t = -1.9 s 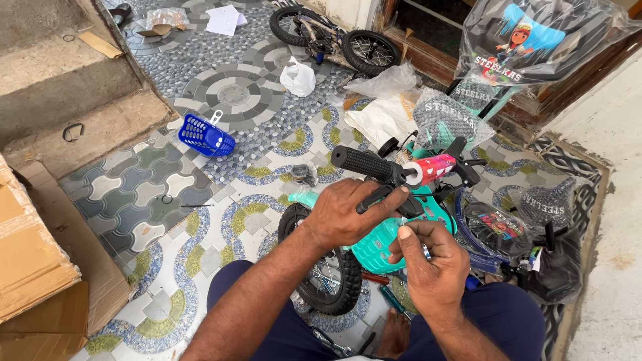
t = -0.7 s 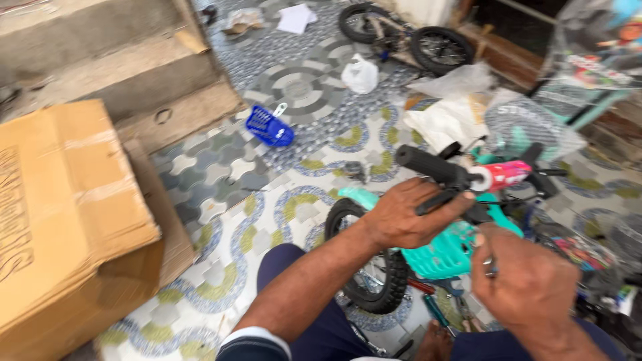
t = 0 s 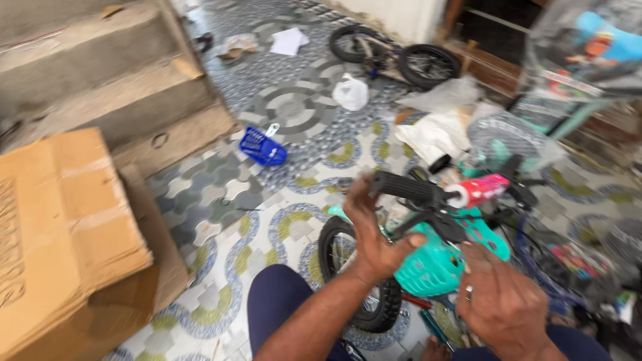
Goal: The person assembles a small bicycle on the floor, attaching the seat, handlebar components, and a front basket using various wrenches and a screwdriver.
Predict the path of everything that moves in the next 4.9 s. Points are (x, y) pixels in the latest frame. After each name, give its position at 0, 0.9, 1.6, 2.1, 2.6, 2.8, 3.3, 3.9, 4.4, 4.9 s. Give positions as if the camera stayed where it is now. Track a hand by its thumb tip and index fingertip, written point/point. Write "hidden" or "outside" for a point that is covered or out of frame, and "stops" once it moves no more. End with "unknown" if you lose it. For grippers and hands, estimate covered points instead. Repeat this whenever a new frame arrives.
small teal bicycle with basket: (461, 216) (493, 206) (490, 208) (523, 212) (548, 210) (536, 195) (436, 193) (410, 188) (388, 190) (391, 184)
black brake cable: (471, 246) (530, 249) (530, 240) (512, 251) (550, 240) (548, 226) (445, 209) (366, 203) (356, 190) (356, 183)
left hand: (423, 237)/(368, 182) (443, 213)/(388, 146) (432, 240)/(391, 164) (430, 273)/(438, 260) (439, 232)/(455, 204) (429, 201)/(443, 180) (388, 242)/(367, 222) (340, 274)/(329, 251) (311, 267)/(305, 238) (332, 260)/(324, 244)
right hand: (473, 265)/(470, 241) (471, 248)/(470, 222) (465, 240)/(462, 218) (503, 253)/(512, 235) (482, 241)/(481, 230) (483, 235)/(487, 215) (450, 225)/(441, 226) (406, 226)/(402, 218) (376, 233)/(373, 224) (377, 230)/(374, 224)

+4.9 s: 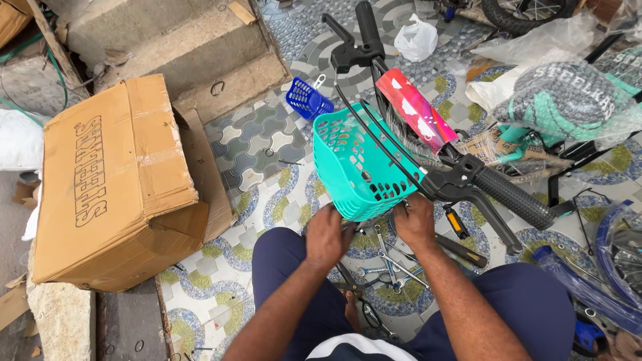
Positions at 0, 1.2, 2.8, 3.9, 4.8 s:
small teal bicycle with basket: (416, 150) (404, 147) (420, 146) (419, 140) (414, 137)
black brake cable: (381, 147) (365, 144) (381, 136) (430, 166) (394, 163)
left hand: (351, 225)/(344, 208) (377, 219)/(370, 195) (344, 84)/(346, 84) (340, 83)/(347, 55) (338, 85)/(344, 56)
right hand: (399, 199)/(398, 193) (390, 193)/(390, 194) (418, 254)/(421, 246) (351, 96)/(364, 97) (347, 83)/(358, 89)

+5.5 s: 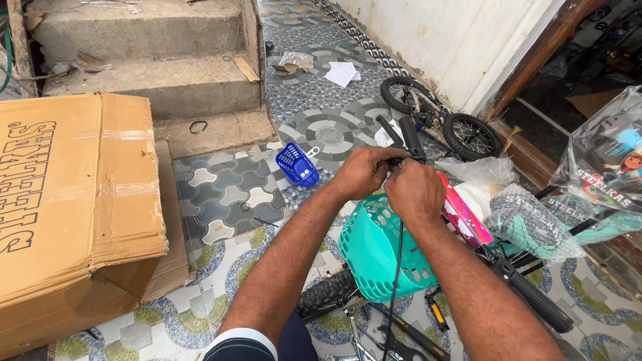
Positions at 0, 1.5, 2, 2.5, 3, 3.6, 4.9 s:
small teal bicycle with basket: (446, 236) (450, 255) (511, 269) (511, 269) (500, 271) (477, 261) (443, 246)
black brake cable: (399, 256) (356, 294) (403, 300) (378, 222) (368, 223) (365, 218) (318, 348)
left hand: (384, 166)/(406, 153) (402, 165)/(402, 153) (437, 203)/(444, 186) (426, 307)/(440, 274) (459, 263)/(452, 250) (450, 259)/(431, 244) outside
right hand: (395, 169)/(402, 176) outside/(374, 360) (424, 351)/(414, 346) (454, 312)/(449, 308) (406, 282)/(398, 278) (389, 278)/(386, 271) outside

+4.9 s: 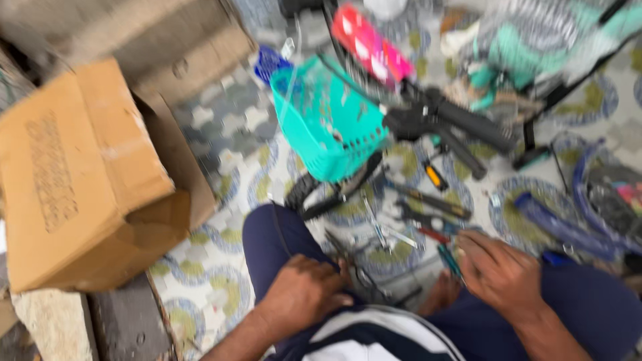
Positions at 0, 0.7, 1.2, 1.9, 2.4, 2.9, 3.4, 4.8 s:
black brake cable: (281, 231) (252, 227) (259, 199) (239, 218) (230, 227) (232, 219) (239, 218) (256, 231)
pink-handled pliers: hidden hidden hidden hidden hidden hidden (407, 243) (388, 238)
left hand: (350, 308)/(341, 288) (355, 235)/(357, 233) (367, 227)/(365, 224) (359, 226)/(359, 223) (344, 225)/(344, 221) (343, 217)/(343, 211) (346, 210)/(346, 204) (356, 227)/(354, 225)
right hand: (469, 254)/(466, 242) (436, 205)/(441, 198) (419, 200)/(424, 195) (597, 235)/(612, 239) unknown

